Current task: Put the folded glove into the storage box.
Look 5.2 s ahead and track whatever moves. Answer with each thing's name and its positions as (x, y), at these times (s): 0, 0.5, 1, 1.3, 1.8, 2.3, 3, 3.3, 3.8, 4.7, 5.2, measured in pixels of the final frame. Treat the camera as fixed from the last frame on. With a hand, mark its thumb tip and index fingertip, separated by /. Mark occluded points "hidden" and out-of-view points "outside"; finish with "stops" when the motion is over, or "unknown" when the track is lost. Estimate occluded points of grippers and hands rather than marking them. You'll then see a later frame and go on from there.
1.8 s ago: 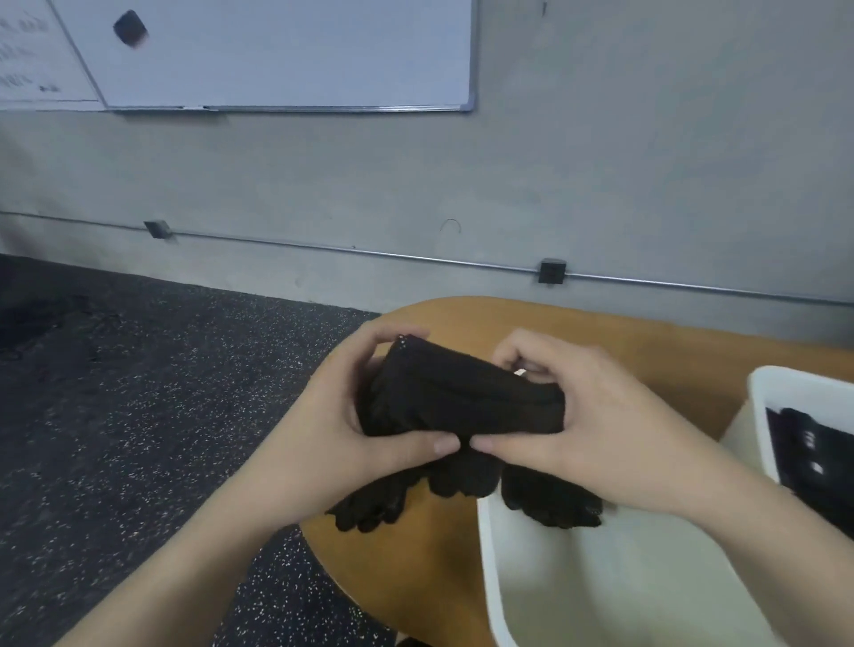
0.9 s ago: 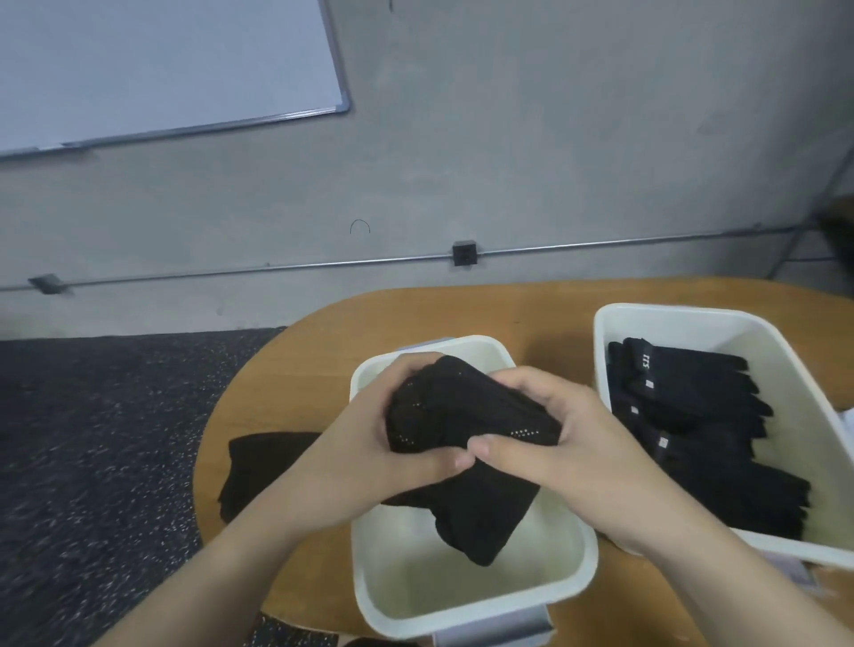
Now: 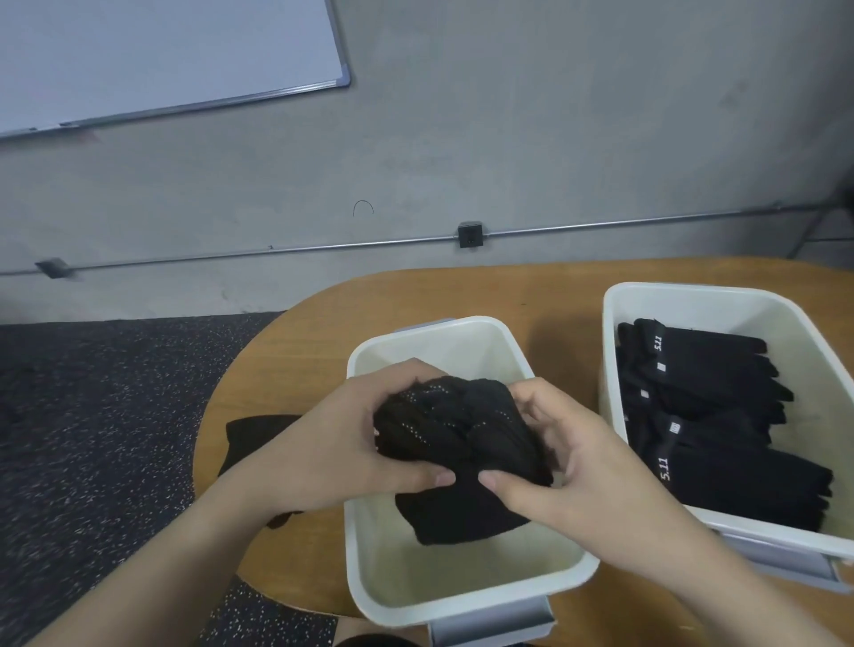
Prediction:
bundle of black gloves: (460, 454) (453, 522) (455, 538) (455, 531) (458, 542) (459, 543) (459, 532) stops
folded black gloves: (256, 440) (256, 440) (256, 440) (256, 440) (256, 440) (256, 440) (256, 440) (260, 469) (255, 496) (317, 310) (473, 297)
left hand: (451, 468)/(462, 395) (458, 518)/(470, 473) (454, 508)/(470, 482) (449, 483)/(462, 450) (441, 518)/(463, 466) (437, 506)/(458, 464) (245, 431)/(253, 395) (264, 443)/(265, 418) (262, 483)/(254, 462) (321, 324)/(326, 269) (464, 311)/(484, 291)
right hand: (480, 479)/(480, 425) (473, 519)/(457, 461) (471, 515)/(465, 481) (473, 520)/(476, 484) (480, 509)/(484, 484) (475, 494)/(470, 479) (331, 457)/(324, 400) (253, 440)/(262, 403) (253, 444)/(276, 411) (355, 309)/(361, 281) (489, 308)/(501, 295)

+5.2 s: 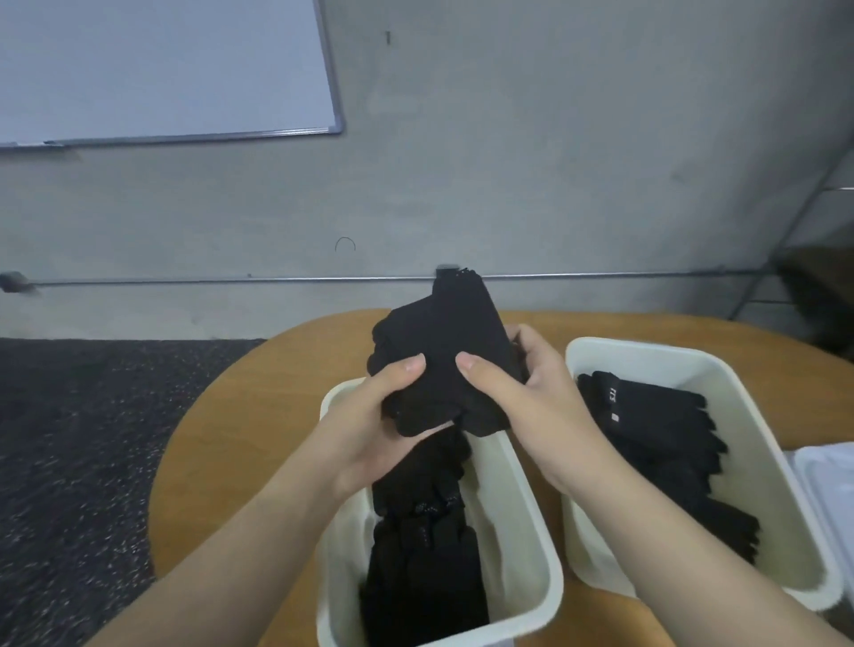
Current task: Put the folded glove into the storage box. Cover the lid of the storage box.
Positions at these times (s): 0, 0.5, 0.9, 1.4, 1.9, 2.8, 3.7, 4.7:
folded black gloves: (446, 354) (423, 421) (428, 557) (425, 543) stops
white lid with gray handle: (830, 500) (830, 500) (830, 500) (830, 500) outside outside outside (753, 485)
white lid with gray handle: hidden hidden (848, 497) (848, 497) (848, 497) outside outside outside
left hand: (438, 363)/(457, 343) (415, 409)/(435, 387) (435, 558)/(453, 530) outside outside outside (664, 377)/(679, 363) (583, 420)/(579, 444)
right hand: (460, 362)/(471, 348) (457, 421)/(465, 371) (484, 496)/(479, 464) outside outside outside outside (792, 577)/(797, 502)

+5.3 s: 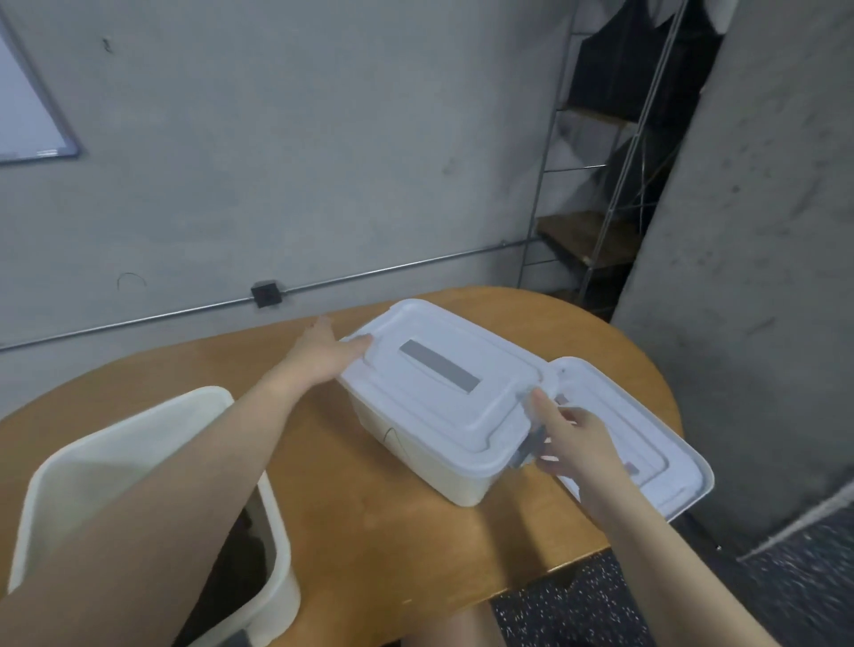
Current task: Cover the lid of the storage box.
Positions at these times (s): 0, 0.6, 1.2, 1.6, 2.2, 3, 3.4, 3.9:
white storage box marked A: (427, 454) (383, 441) (369, 429) (367, 443) stops
white lid with gray handle: (444, 378) (386, 368) (373, 356) stops
white lid with gray handle: (638, 438) (638, 438) (638, 438) (603, 441) (671, 374) (142, 394) (132, 479) (116, 534)
left hand: (370, 335)/(329, 326) (309, 375)/(287, 376) (297, 371)/(276, 381) (293, 381)/(275, 393) (319, 423)/(319, 406) outside (21, 388)/(31, 358) (18, 463)/(27, 458)
right hand: (531, 389)/(538, 429) (480, 365)/(483, 391) (465, 335)/(458, 349) (552, 477)/(569, 450) (725, 489)/(709, 485) (331, 417)/(249, 411) (277, 439)/(258, 504) (226, 488)/(226, 480)

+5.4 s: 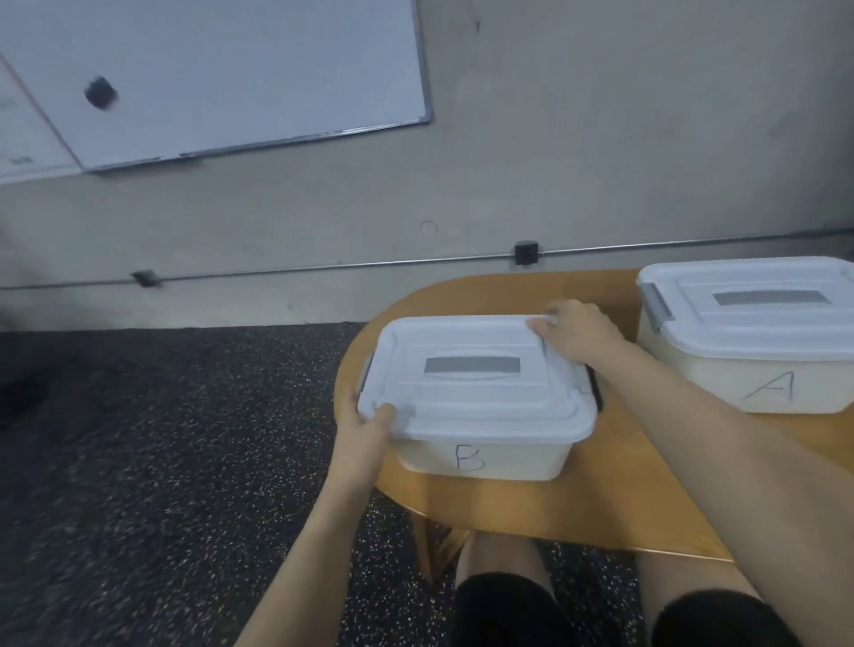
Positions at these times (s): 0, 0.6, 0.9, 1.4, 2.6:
white storage box marked B: (478, 451) (475, 451) (476, 452) (477, 451) (850, 293)
white lid with gray handle: (475, 375) (474, 372) (474, 372) (474, 372) outside
left hand: (394, 406)/(369, 380) (399, 386)/(404, 376) (395, 379)/(385, 368) (386, 367)/(392, 350) (725, 206)/(740, 222)
right hand: (529, 319)/(542, 315) (563, 378)/(576, 369) (568, 380)/(590, 361) (563, 382)/(575, 370) outside

